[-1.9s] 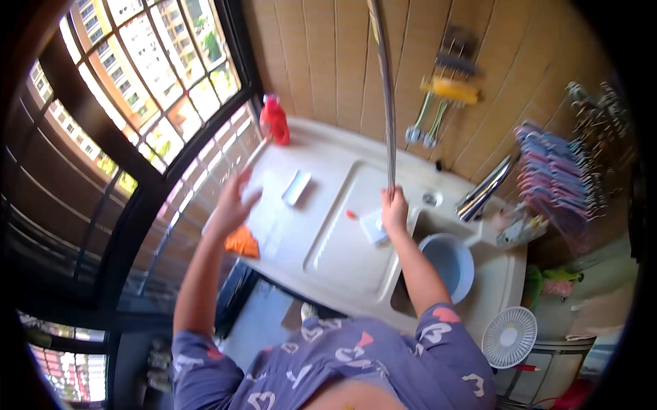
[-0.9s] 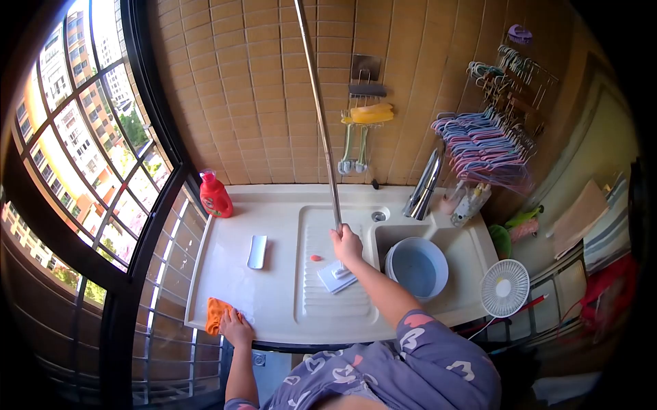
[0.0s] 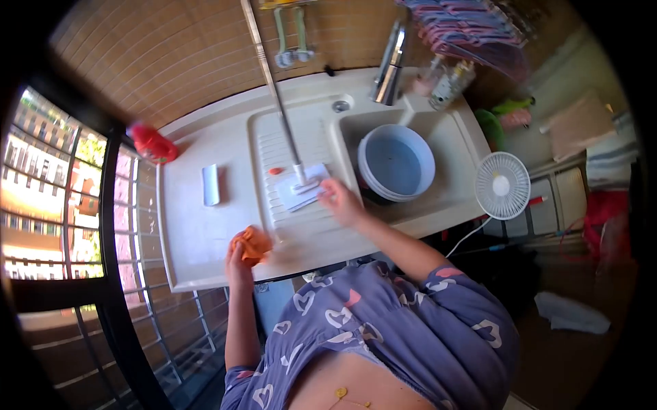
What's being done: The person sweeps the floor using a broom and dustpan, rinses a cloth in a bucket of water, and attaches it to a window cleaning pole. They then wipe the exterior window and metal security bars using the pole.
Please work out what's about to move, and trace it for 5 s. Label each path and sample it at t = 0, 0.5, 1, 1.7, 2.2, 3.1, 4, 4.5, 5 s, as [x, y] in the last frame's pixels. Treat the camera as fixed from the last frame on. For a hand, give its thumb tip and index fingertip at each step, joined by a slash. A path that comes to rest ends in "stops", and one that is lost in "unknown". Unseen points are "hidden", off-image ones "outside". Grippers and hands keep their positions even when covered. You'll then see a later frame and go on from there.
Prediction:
orange cloth: [251, 246] [402, 173] [385, 199] [412, 146] [402, 141] [380, 129] [366, 134] [358, 136] [375, 138]
left hand: [240, 242]/[245, 232] [367, 168]/[364, 163] [352, 180]/[354, 178] [424, 148]/[417, 136] [380, 139]/[375, 148] [374, 123]/[381, 127] [367, 134]/[368, 129] [351, 128]/[359, 134] [361, 121]/[370, 128]
right hand: [317, 198]/[323, 184] [413, 173]/[414, 170] [388, 192]/[390, 192] [425, 142]/[412, 142] [382, 149]/[375, 155] [375, 105]/[376, 99] [372, 133]/[371, 136] [372, 122]/[367, 130] [397, 83]/[408, 83]

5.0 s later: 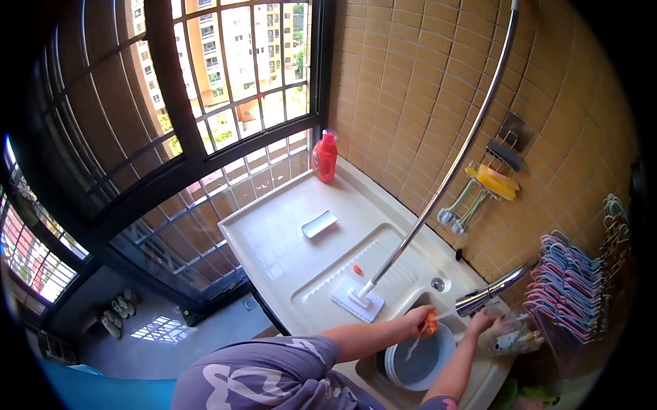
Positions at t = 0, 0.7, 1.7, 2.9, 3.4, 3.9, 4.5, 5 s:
metal cleaning pole with flat white head: [465, 147] [465, 147] [465, 147] [465, 147] [465, 147] [453, 237] [357, 192] [351, 246]
orange cloth: [429, 324] [430, 327] [343, 295] [299, 242] [287, 271] [283, 269] [280, 275] [281, 275]
left hand: [435, 306]/[434, 315] [442, 326]/[435, 337] [318, 266]/[326, 255] [261, 225]/[262, 219] [273, 250]/[279, 240] [312, 281]/[323, 263] [260, 242]/[264, 229] [265, 265]/[284, 245]
right hand: [486, 307]/[492, 315] [436, 339]/[438, 332] [370, 321]/[373, 316] [307, 262]/[311, 260] [375, 235]/[405, 233] [404, 213]/[403, 216] [262, 165]/[266, 174] [271, 198]/[272, 206]

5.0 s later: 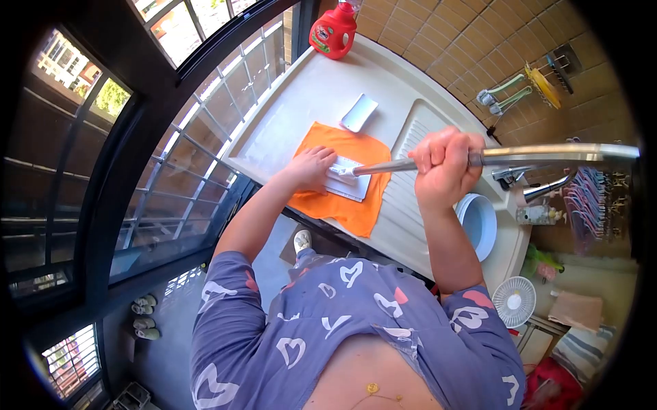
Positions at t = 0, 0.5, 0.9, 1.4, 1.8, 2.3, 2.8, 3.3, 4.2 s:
metal cleaning pole with flat white head: [472, 158] [473, 165] [470, 145] [469, 123] [467, 116] [451, 125] [433, 107] [446, 112] [539, 209]
orange cloth: [337, 190] [337, 190] [337, 190] [337, 190] [337, 190] [337, 190] [337, 190] [337, 190] [331, 166]
left hand: [324, 189]/[336, 154] [326, 186]/[341, 152] [326, 184]/[342, 155] [326, 187]/[343, 156] [339, 192]/[361, 153] [338, 188]/[358, 159] [332, 180]/[346, 151] [332, 178]/[339, 145] [323, 135]/[323, 137]
right hand: [457, 135]/[454, 146] [458, 142]/[456, 151] [450, 122]/[451, 134] [451, 102]/[449, 112] [447, 98]/[444, 112] [428, 106]/[427, 115] [425, 82]/[419, 105] [425, 93]/[428, 108] [592, 218]/[568, 216]

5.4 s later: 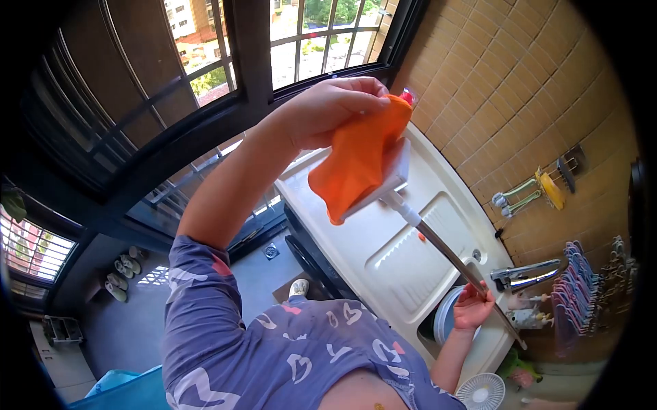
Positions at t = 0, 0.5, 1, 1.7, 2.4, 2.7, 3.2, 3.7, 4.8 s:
metal cleaning pole with flat white head: [457, 263] [496, 282] [433, 163] [505, 107] [483, 110] [454, 140] [445, 148] [443, 149] [451, 150]
orange cloth: [357, 159] [353, 182] [353, 226] [350, 212] [350, 212] [350, 212] [350, 212] [343, 205] [354, 219]
small white rectangular scrub brush: [390, 186] [390, 186] [390, 186] [390, 186] [390, 186] [390, 186] [390, 186] [390, 186] [411, 165]
left hand: [388, 102]/[386, 101] [362, 153]/[363, 151] [346, 217]/[352, 195] [376, 222]/[362, 202] [375, 227]/[371, 206] [374, 226]/[368, 207] [373, 229]/[355, 211] [372, 223]/[357, 208] [362, 198]/[362, 197]
right hand: [490, 291]/[484, 280] [542, 307]/[534, 296] [406, 156]/[402, 162] [443, 144]/[437, 153] [436, 138]/[457, 137] [427, 173]/[436, 170] [378, 227]/[377, 226] [374, 225]/[372, 225] [414, 187]/[418, 181]

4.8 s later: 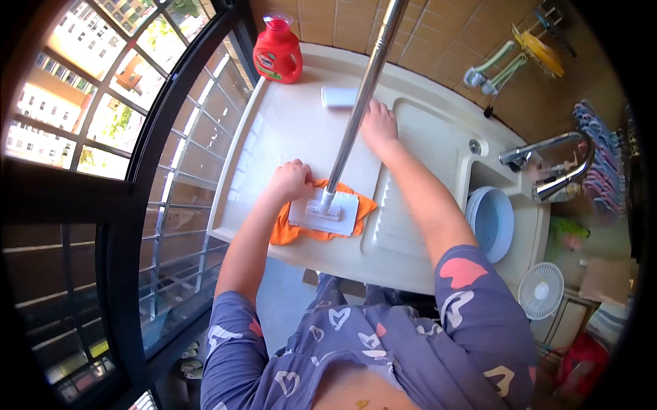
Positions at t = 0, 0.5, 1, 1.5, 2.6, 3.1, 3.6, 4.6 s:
orange cloth: [313, 223] [314, 222] [333, 175] [333, 176] [335, 185] [336, 199] [332, 208] [331, 211]
small white rectangular scrub brush: [340, 97] [348, 87] stops
left hand: [307, 184]/[307, 180] [310, 177]/[319, 177] [303, 156]/[306, 140] [330, 215]/[329, 210] [334, 217]/[329, 215] [327, 236]/[326, 223] [278, 240]/[280, 234] [317, 207]/[324, 175]
right hand: [360, 124]/[360, 114] [358, 207]/[366, 208] [389, 179]/[396, 172] [343, 220]/[337, 221] [356, 210]/[354, 210] [361, 253]/[367, 243] [363, 256]/[364, 249] [349, 218]/[353, 178]

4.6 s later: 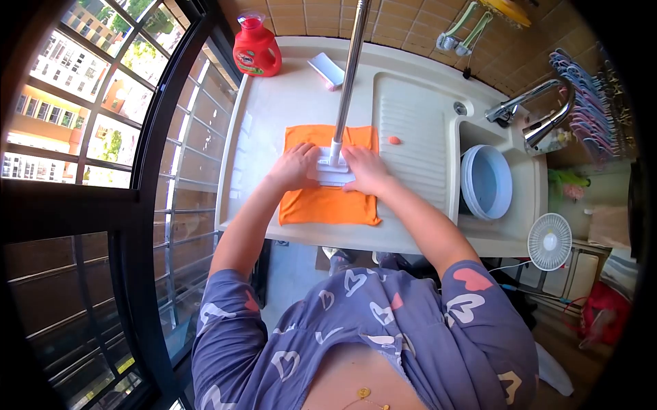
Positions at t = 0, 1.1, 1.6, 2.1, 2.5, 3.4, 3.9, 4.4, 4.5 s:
metal cleaning pole with flat white head: [356, 43] [354, 49] [354, 50] [363, 36] [457, 53] [466, 95] [510, 96] [442, 96] [443, 87]
left hand: [316, 184]/[317, 153] [318, 177]/[319, 150] [319, 178]/[319, 149] [317, 179]/[317, 151] [316, 177]/[316, 150] [311, 175]/[291, 147] [298, 170]/[289, 166] [310, 171]/[304, 154] [335, 171]/[322, 153]
right hand: [348, 190]/[345, 152] [348, 176]/[346, 150] [346, 178]/[346, 148] outside outside outside/[520, 48] unknown

